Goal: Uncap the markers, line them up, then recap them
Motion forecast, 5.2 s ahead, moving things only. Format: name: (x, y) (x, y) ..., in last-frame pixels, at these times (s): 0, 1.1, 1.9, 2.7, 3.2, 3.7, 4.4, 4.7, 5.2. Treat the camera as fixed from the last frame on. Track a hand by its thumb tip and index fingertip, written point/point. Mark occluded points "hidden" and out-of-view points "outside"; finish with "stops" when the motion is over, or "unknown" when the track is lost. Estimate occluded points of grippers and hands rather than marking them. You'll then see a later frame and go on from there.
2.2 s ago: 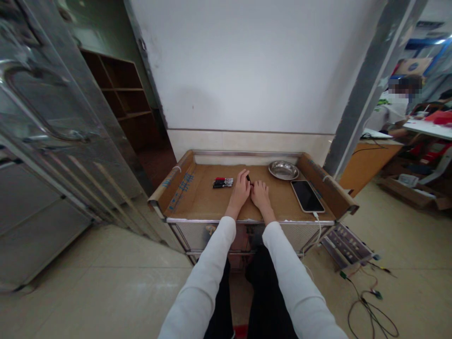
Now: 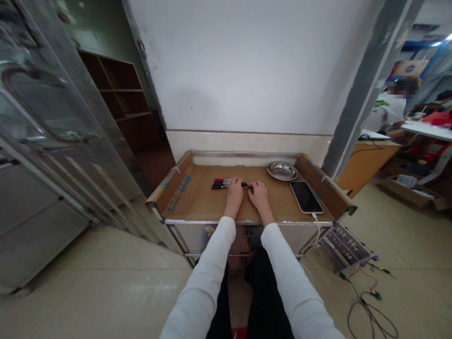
black-capped marker: (220, 188) (220, 188) (221, 187) (246, 180) (246, 183) (248, 184) (243, 183) (240, 181) (247, 185)
left hand: (240, 186)/(244, 183) (241, 187)/(243, 187) (234, 188)/(231, 183) (247, 183)/(245, 178) (243, 179)/(242, 175) (246, 182)/(248, 175) (238, 178)/(237, 172) (234, 178)/(233, 173) (241, 185)/(243, 185)

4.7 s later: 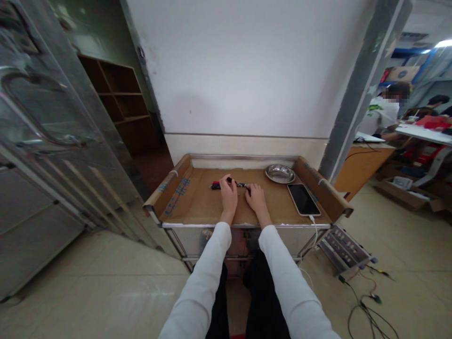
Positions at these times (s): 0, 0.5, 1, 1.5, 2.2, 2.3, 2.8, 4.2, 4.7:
black-capped marker: (238, 184) (245, 188) stops
left hand: (232, 181)/(231, 176) (239, 188)/(241, 187) (237, 190)/(238, 189) (238, 189)/(239, 187) (242, 187)/(241, 189) (242, 189)/(241, 190) (241, 191)/(241, 188) (239, 188)/(239, 190) (229, 190)/(226, 184)

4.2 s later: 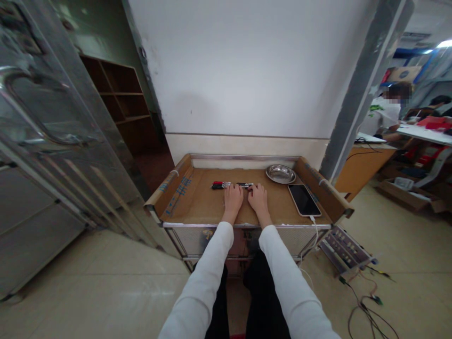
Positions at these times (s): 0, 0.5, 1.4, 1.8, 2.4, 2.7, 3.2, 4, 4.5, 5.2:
black-capped marker: (220, 187) (220, 187) (220, 187) (220, 187) (220, 187) (220, 187) (220, 187) (219, 187) (243, 186) (239, 184)
left hand: (240, 188)/(239, 190) (229, 190)/(226, 183) (232, 186)/(237, 184) (222, 195)/(221, 189) (233, 190)/(236, 189) (240, 183)/(241, 183) (231, 183)/(233, 182) (227, 187)/(225, 186) (244, 189)/(243, 183) (237, 182)/(234, 178)

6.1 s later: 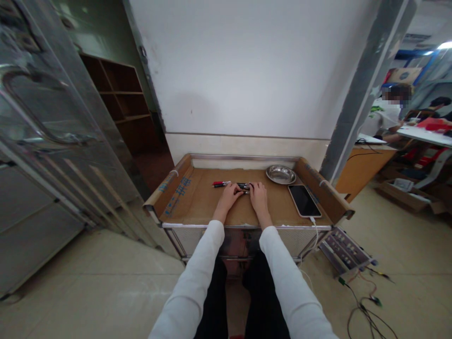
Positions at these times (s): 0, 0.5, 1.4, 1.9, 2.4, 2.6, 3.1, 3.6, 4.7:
black-capped marker: (222, 186) (222, 186) (222, 186) (222, 186) (222, 186) (224, 186) (237, 183) (240, 186) (236, 186)
left hand: (242, 192)/(240, 192) (238, 190)/(240, 190) (239, 192)/(241, 192) (238, 191)/(240, 190) (228, 188)/(228, 185) (226, 189)/(225, 186) (235, 184)/(236, 184) (239, 185)/(237, 176) (229, 182)/(231, 180)
right hand: (251, 186)/(250, 185) (246, 191)/(244, 188) (249, 191)/(247, 191) (250, 192)/(248, 192) (249, 192)/(246, 192) (245, 194)/(240, 194) (249, 191)/(246, 186) stops

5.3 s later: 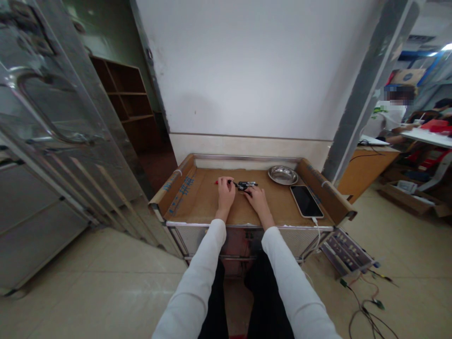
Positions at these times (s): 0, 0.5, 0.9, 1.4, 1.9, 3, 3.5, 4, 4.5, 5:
left hand: (231, 183)/(233, 181) (233, 184)/(235, 183) (237, 187)/(240, 185) (239, 192)/(243, 189) (239, 192)/(242, 189) (238, 194)/(243, 189) (240, 194)/(243, 190) (239, 192)/(242, 189) (230, 189)/(230, 181) (227, 187)/(227, 182)

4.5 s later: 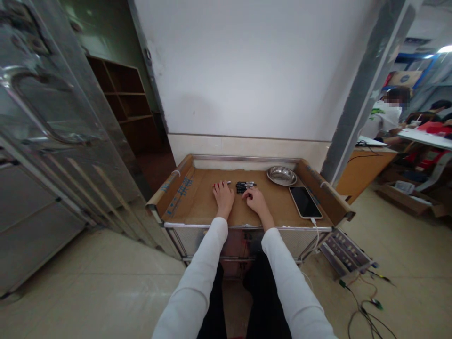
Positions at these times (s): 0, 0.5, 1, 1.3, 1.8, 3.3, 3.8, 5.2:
red-capped marker: (224, 183) (224, 185) (244, 189) (242, 186) (238, 184) (244, 190) stops
left hand: (229, 189)/(229, 182) (225, 188)/(225, 183) (239, 188)/(243, 187) (241, 187)/(238, 176) (232, 183)/(231, 178) (240, 191)/(240, 191) (240, 193)/(242, 192) (228, 191)/(229, 188)
right hand: (250, 198)/(242, 199) (250, 195)/(244, 194) (249, 191)/(248, 183) (247, 191)/(244, 188) (248, 189)/(245, 188) (246, 192)/(244, 190) (248, 193)/(243, 192) (258, 192)/(257, 190)

